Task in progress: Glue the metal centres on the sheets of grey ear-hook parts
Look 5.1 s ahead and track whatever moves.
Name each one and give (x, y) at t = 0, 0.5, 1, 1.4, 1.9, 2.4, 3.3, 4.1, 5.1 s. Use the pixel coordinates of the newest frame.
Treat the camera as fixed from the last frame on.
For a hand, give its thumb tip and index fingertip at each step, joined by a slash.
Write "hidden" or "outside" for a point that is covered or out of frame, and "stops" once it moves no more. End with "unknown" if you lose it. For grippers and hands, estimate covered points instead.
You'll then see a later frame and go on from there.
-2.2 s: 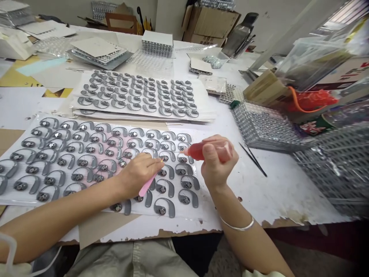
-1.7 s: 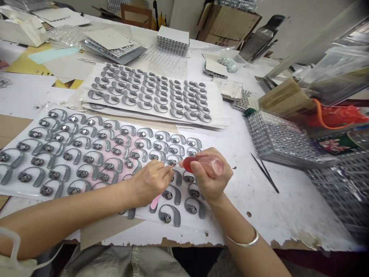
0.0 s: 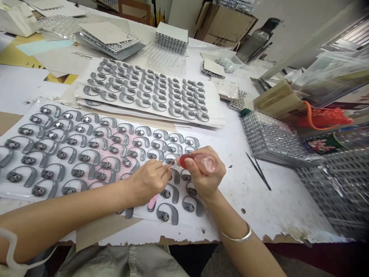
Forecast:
red glue squeeze bottle: (197, 162) (202, 162) (199, 162) (200, 163) (202, 165) (202, 167) (200, 168) (202, 169) (196, 168)
pink tweezers: (154, 199) (154, 198) (154, 198) (155, 194) (155, 181) (154, 178) (153, 175) (153, 174) (153, 164)
left hand: (168, 174)/(167, 176) (166, 174)/(168, 177) (167, 174)/(169, 176) (168, 175)/(171, 175) (168, 173)/(172, 173) (168, 172)/(173, 171) (166, 171)/(172, 172) (166, 171)/(171, 174) (166, 166)/(171, 166)

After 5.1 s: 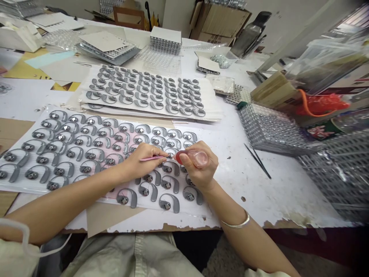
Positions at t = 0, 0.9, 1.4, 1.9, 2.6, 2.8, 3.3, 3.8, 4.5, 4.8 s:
red glue squeeze bottle: (192, 158) (239, 138) (227, 138) (232, 137) (219, 143) (208, 147) (201, 147) (196, 148) stops
pink tweezers: (153, 158) (159, 174) (143, 122) (154, 118) (157, 173) (158, 176) (155, 178) (154, 182) stops
sheet of grey ear-hook parts: (108, 155) (108, 155) (119, 157) (114, 156) (113, 162) stops
left hand: (166, 159)/(170, 159) (169, 166)/(174, 165) (162, 126)/(160, 124) (166, 117)/(165, 118) (168, 161)/(176, 159) (169, 160)/(174, 159) (168, 161)/(172, 160) (168, 161)/(170, 160) (168, 161)/(167, 162) (168, 160)/(167, 162)
right hand: (181, 154)/(186, 152) (264, 118)/(242, 133) (249, 119)/(232, 132) (249, 121)/(233, 132) (216, 133)/(214, 139) (197, 142)/(202, 141) (190, 145)/(195, 142) (185, 146)/(191, 142) stops

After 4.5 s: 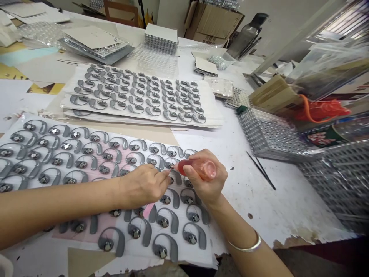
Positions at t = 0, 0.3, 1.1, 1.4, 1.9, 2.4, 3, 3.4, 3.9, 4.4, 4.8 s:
red glue squeeze bottle: (197, 168) (198, 168) (198, 168) (198, 169) (199, 170) (201, 171) (202, 171) (201, 173) (202, 174) (205, 175) (202, 174)
pink tweezers: (149, 207) (150, 207) (150, 206) (150, 205) (151, 205) (150, 203) (149, 201) (149, 199) (150, 192) (149, 188) (149, 186)
right hand: (184, 164)/(191, 160) (184, 163)/(191, 160) (184, 163)/(191, 161) (184, 164)/(191, 161) (185, 165)/(192, 162) (186, 166)/(194, 163) (188, 166)/(195, 163) (186, 168)/(194, 163) (185, 169)/(194, 166) stops

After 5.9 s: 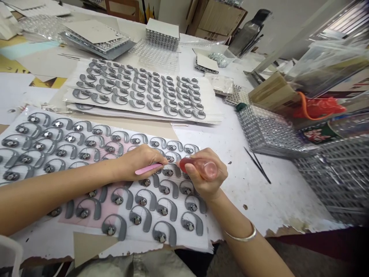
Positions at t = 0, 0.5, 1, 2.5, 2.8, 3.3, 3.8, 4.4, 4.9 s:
red glue squeeze bottle: (199, 167) (198, 168) (202, 169) (258, 155) (257, 140) (216, 140) (202, 144) stops
pink tweezers: (150, 168) (149, 163) (149, 163) (156, 157) (162, 156) (157, 169) (157, 177) stops
left hand: (163, 166)/(168, 169) (161, 165)/(168, 166) (161, 165)/(169, 167) (170, 163)/(172, 159) (173, 156)/(177, 153) (171, 156)/(175, 156) (171, 158)/(172, 159) stops
right hand: (185, 163)/(192, 159) (184, 164)/(190, 159) (188, 165)/(195, 160) (282, 144)/(258, 154) (270, 124)/(248, 137) (212, 133)/(211, 136) (192, 139)/(195, 140) stops

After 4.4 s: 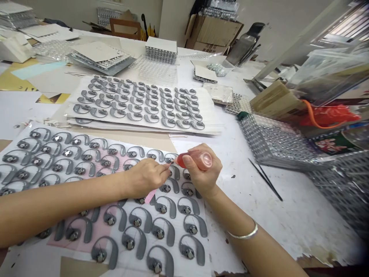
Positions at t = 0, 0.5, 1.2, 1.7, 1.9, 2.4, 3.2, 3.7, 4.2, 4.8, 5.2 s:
pink tweezers: (151, 195) (151, 194) (151, 193) (152, 192) (151, 192) (151, 191) (152, 191) (152, 187) (153, 179) (151, 165) (150, 163)
left hand: (166, 174)/(169, 173) (166, 173)/(168, 173) (166, 172)/(168, 173) (166, 172)/(169, 173) (166, 173)/(169, 173) (166, 173)/(169, 172) (167, 172)/(168, 172) (164, 173)/(165, 174) (162, 173)/(167, 172) (162, 166)/(167, 167) (161, 166)/(167, 165)
right hand: (183, 155)/(187, 158) (184, 154)/(188, 157) (186, 154)/(190, 157) (191, 155)/(195, 157) (188, 156)/(192, 158) (186, 156)/(191, 156) (184, 159)/(191, 160) stops

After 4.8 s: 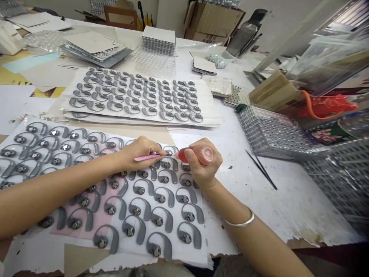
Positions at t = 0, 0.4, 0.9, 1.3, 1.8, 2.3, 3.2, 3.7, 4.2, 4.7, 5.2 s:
red glue squeeze bottle: (195, 155) (195, 156) (194, 157) (194, 157) (198, 154) (258, 134) (226, 153) (218, 155) stops
pink tweezers: (149, 157) (149, 155) (149, 155) (149, 155) (149, 154) (156, 162) (173, 189) stops
left hand: (161, 158)/(166, 158) (160, 158)/(165, 157) (160, 158)/(165, 158) (161, 158)/(165, 158) (161, 158)/(165, 157) (172, 162)/(176, 157) (186, 168)/(187, 167) stops
right hand: (186, 149)/(190, 152) (185, 150)/(189, 152) (183, 152)/(188, 154) (182, 152)/(187, 152) (190, 147)/(194, 150) (280, 119)/(261, 128) (214, 147)/(216, 152) (206, 148)/(206, 156) stops

